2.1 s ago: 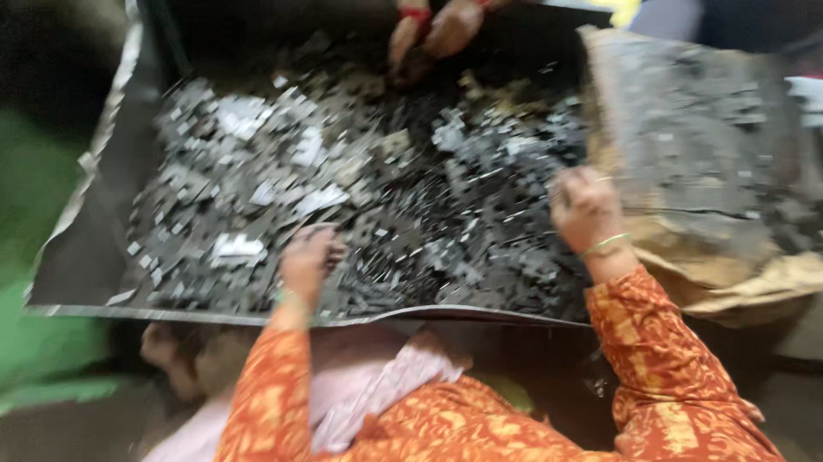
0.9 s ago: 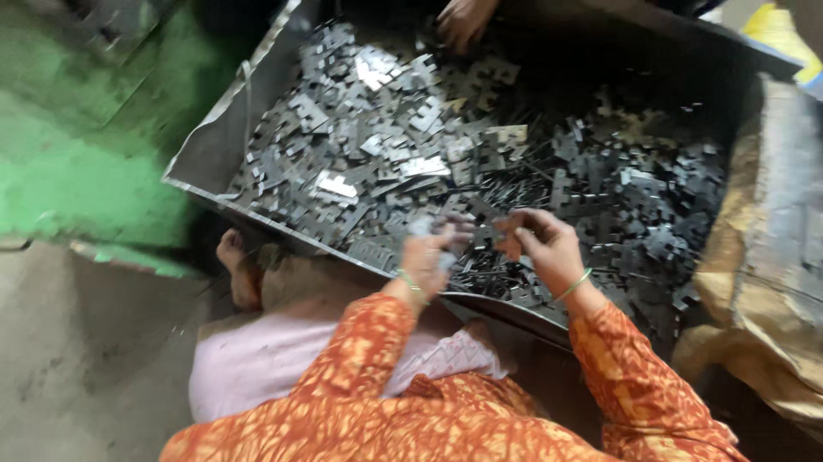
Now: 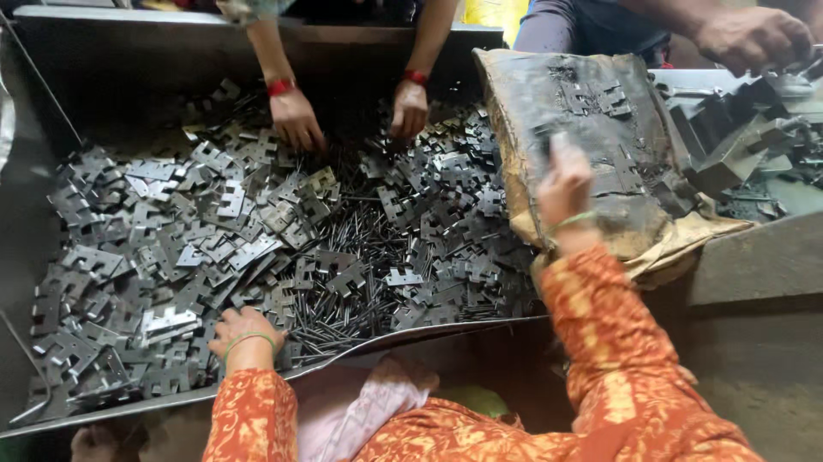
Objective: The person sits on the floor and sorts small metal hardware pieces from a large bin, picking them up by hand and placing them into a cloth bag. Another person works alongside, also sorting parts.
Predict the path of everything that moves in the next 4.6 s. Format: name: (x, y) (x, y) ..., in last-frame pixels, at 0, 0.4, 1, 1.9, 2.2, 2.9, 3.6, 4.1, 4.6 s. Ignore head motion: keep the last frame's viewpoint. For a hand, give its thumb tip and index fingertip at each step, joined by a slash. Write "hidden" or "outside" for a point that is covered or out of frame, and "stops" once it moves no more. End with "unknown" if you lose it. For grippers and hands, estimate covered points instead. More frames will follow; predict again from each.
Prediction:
notched steel hinge leaf: (547, 141) (586, 155) hidden hidden hidden hidden hidden hidden hidden
notched steel hinge leaf: (550, 146) (590, 158) hidden hidden hidden hidden hidden hidden hidden
notched steel hinge leaf: hidden hidden (269, 279) (246, 287) (328, 276) (558, 137) hidden hidden hidden
notched steel hinge leaf: hidden hidden (340, 251) (381, 241) (347, 280) (563, 141) hidden hidden hidden
notched steel hinge leaf: hidden hidden hidden hidden hidden hidden (249, 283) (240, 287) (231, 290)
notched steel hinge leaf: hidden hidden hidden hidden hidden hidden hidden (386, 255) (374, 240)
left hand: (289, 330)/(245, 309) (293, 317)/(263, 301) (284, 268)/(287, 258) (272, 262)/(281, 264) (324, 263)/(341, 259) (299, 318)/(270, 285) (258, 272)/(246, 259) (302, 309)/(296, 300) (255, 269)/(266, 271)
right hand: (553, 171)/(555, 136) (577, 157)/(573, 137) (364, 273)/(344, 257) (394, 245)/(385, 231) (363, 291)/(348, 270) (556, 168)/(559, 132) (334, 259)/(315, 236) (387, 261)/(383, 249) (380, 243)/(372, 223)

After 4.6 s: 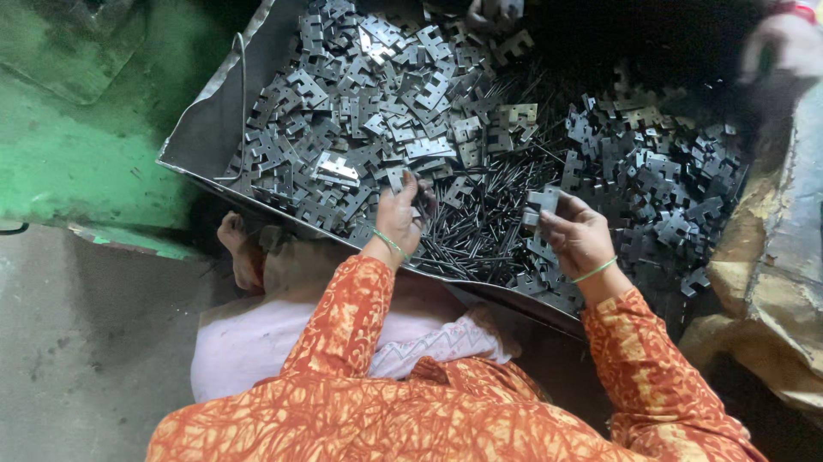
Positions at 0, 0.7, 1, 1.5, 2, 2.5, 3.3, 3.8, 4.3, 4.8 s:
notched steel hinge leaf: (396, 181) (526, 232) outside outside outside hidden hidden hidden hidden hidden
notched steel hinge leaf: (541, 208) (531, 240) outside outside outside hidden hidden hidden hidden hidden
notched steel hinge leaf: hidden hidden hidden hidden (440, 214) (411, 200) (418, 227) (618, 195) outside hidden
notched steel hinge leaf: hidden hidden hidden hidden (570, 242) (482, 202) (473, 208) (622, 201) outside hidden
left hand: (423, 173)/(429, 180) (456, 240)/(435, 243) (382, 231)/(388, 219) (392, 239)/(391, 226) (451, 223)/(440, 208) (414, 201)/(414, 191) (400, 180)/(419, 193) (429, 226)/(427, 192) (418, 228)/(424, 202) (427, 235)/(430, 207)
right hand: (543, 213)/(546, 190) (549, 241)/(538, 218) (817, 223)/outside (678, 228)/(680, 214) (562, 240)/(556, 227) (486, 221)/(474, 195) (462, 230)/(459, 213) (637, 215)/(641, 189) outside (544, 264)/(532, 240)

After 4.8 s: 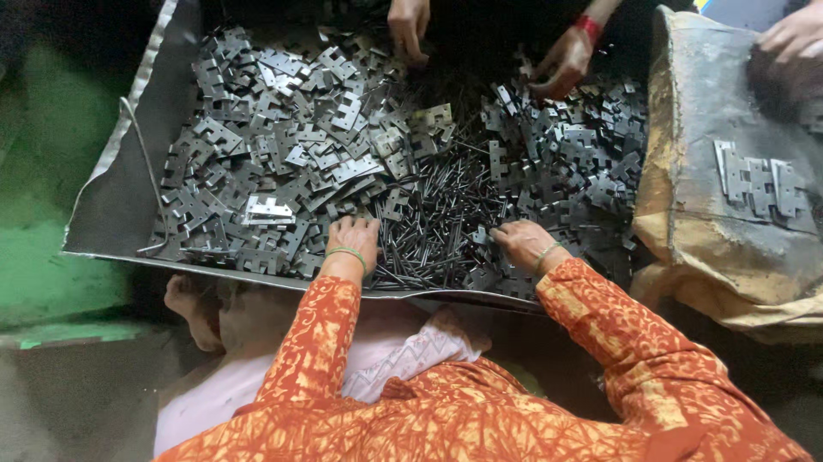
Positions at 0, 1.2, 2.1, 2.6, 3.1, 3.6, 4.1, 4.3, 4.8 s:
notched steel hinge leaf: hidden (363, 210) (414, 220) (731, 156) (736, 172) (736, 172) hidden hidden hidden
notched steel hinge leaf: hidden (458, 216) (440, 238) (737, 160) (741, 175) (741, 175) hidden hidden hidden
notched steel hinge leaf: hidden hidden hidden (372, 248) (393, 218) (393, 225) (376, 232) (360, 213) (440, 225)
notched steel hinge leaf: hidden hidden hidden hidden hidden hidden (538, 228) (519, 203) (451, 228)
left hand: (379, 250)/(376, 222) (373, 226)/(373, 203) (432, 217)/(429, 212) (378, 249)/(378, 243) (387, 227)/(387, 213) (404, 227)/(391, 228) (395, 242)/(380, 237) (381, 209)/(380, 208) (427, 232)/(421, 217)
right hand: (496, 250)/(479, 231) (464, 223)/(462, 213) (450, 240)/(438, 217) (740, 176)/(767, 138) (617, 209)/(605, 190) (524, 272)/(514, 233) (527, 225)/(524, 207) (519, 208)/(513, 190) (462, 240)/(451, 213)

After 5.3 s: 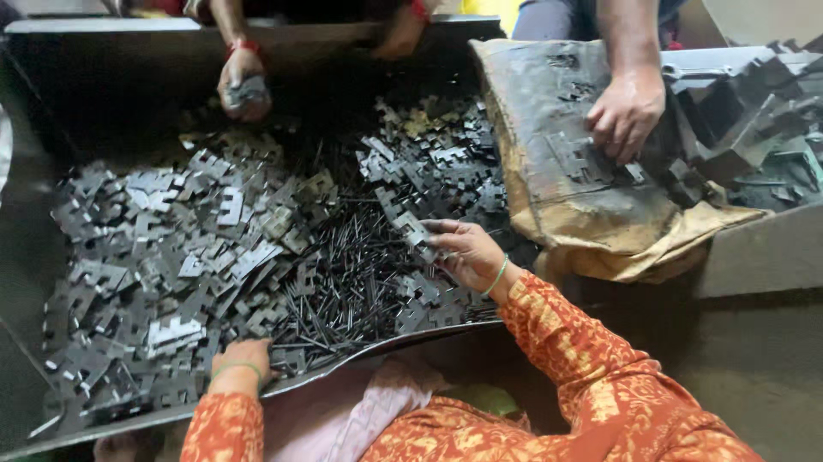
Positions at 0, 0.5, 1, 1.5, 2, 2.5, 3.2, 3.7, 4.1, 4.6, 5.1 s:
notched steel hinge leaf: (411, 234) (632, 131) hidden hidden hidden hidden hidden hidden hidden hidden hidden
notched steel hinge leaf: (419, 240) (636, 135) hidden hidden hidden hidden hidden hidden hidden hidden hidden
notched steel hinge leaf: hidden (283, 317) (292, 312) (310, 307) (328, 302) (344, 297) (626, 126) hidden hidden hidden hidden
notched steel hinge leaf: hidden hidden hidden (428, 268) (426, 250) (359, 292) (633, 130) hidden hidden hidden hidden
notched steel hinge leaf: hidden hidden hidden hidden hidden hidden hidden hidden (300, 319) (290, 324) (278, 329)
notched steel hinge leaf: hidden hidden hidden hidden hidden hidden hidden hidden hidden (423, 225) (391, 247)
left hand: (279, 370)/(272, 339) (307, 311)/(290, 308) (293, 296)/(301, 279) (382, 309)/(372, 303) (372, 308)/(371, 292) (341, 281)/(356, 275) (280, 353)/(286, 337) (288, 343)/(295, 331) (313, 325)/(299, 314) (323, 324)/(310, 320) (285, 318)/(288, 317)
right hand: (439, 237)/(426, 222) (629, 148)/(636, 116) (459, 257)/(452, 238) (416, 267)/(416, 257) (426, 233)/(418, 227) (376, 302)/(355, 277) (616, 125)/(629, 103) (531, 144)/(526, 134) (434, 257)/(437, 252) (429, 223)/(424, 215) (347, 284)/(308, 296)

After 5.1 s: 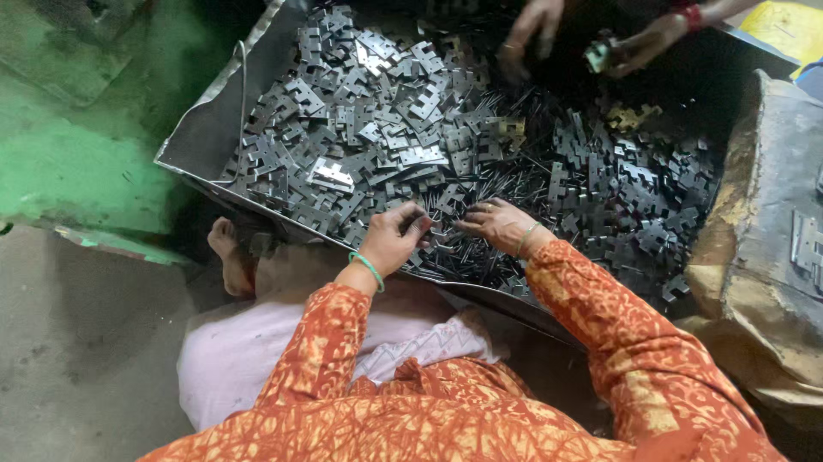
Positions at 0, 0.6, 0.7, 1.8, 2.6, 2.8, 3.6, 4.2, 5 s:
notched steel hinge leaf: (413, 225) (395, 247) (427, 253) (778, 217) (792, 238) (792, 238) (792, 238) hidden hidden
notched steel hinge leaf: (547, 218) (501, 219) (472, 236) (780, 224) (797, 242) (797, 242) (797, 242) hidden hidden
notched steel hinge leaf: hidden hidden hidden hidden (442, 212) (435, 215) (411, 226) (555, 223) hidden
notched steel hinge leaf: hidden hidden hidden hidden (542, 264) (545, 268) (509, 226) (558, 231) hidden
left hand: (426, 219)/(429, 220) (389, 229)/(395, 203) (413, 214)/(431, 218) (421, 242)/(421, 235) (447, 211)/(446, 209) (433, 241)/(430, 241) (426, 197)/(431, 197) (396, 252)/(398, 234) (421, 248)/(416, 245)
right hand: (484, 226)/(448, 214) (480, 234)/(474, 215) (467, 247)/(465, 228) (784, 236)/(822, 208) (525, 277)/(542, 256) (531, 278)/(536, 251) (508, 239)/(508, 212) (575, 238)/(574, 215) (597, 256)/(589, 237)

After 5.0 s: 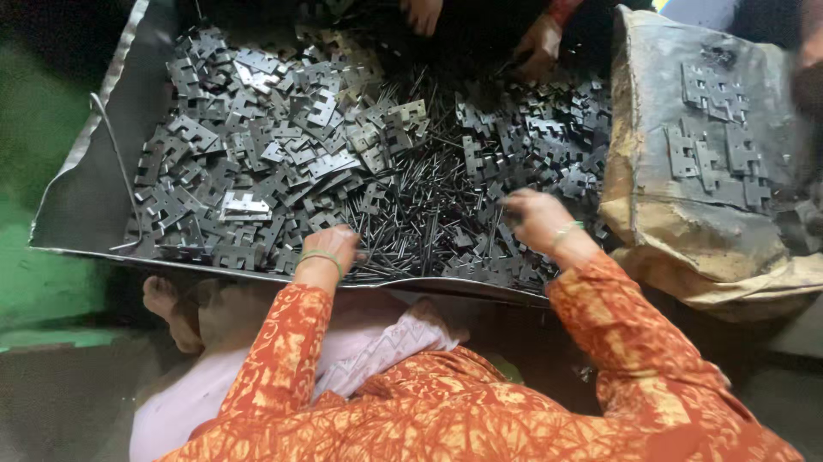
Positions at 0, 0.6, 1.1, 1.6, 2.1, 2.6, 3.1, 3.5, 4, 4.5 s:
notched steel hinge leaf: (356, 253) (365, 192) (365, 196) (365, 201) (365, 204) (445, 202) (665, 119) (720, 132) hidden hidden
notched steel hinge leaf: hidden (489, 235) (466, 214) (479, 211) (449, 186) (452, 207) (670, 125) (723, 136) hidden hidden
notched steel hinge leaf: hidden hidden hidden hidden hidden hidden hidden (365, 210) (336, 175) hidden
left hand: (359, 248)/(354, 246) (366, 215)/(348, 180) (379, 221)/(366, 217) (373, 229)/(373, 223) (391, 193)/(398, 185) (347, 203)/(323, 192) (322, 227)/(299, 210) (358, 209)/(356, 196) (316, 151)/(325, 142) (404, 214)/(405, 216)
right hand: (523, 209)/(511, 194) (480, 242)/(473, 225) (481, 201)/(484, 200) (482, 186)/(477, 184) (447, 203)/(446, 169) (455, 213)/(443, 190) (669, 135)/(683, 93) (695, 125)/(698, 123) (479, 191)/(479, 177) (494, 178)/(496, 168)

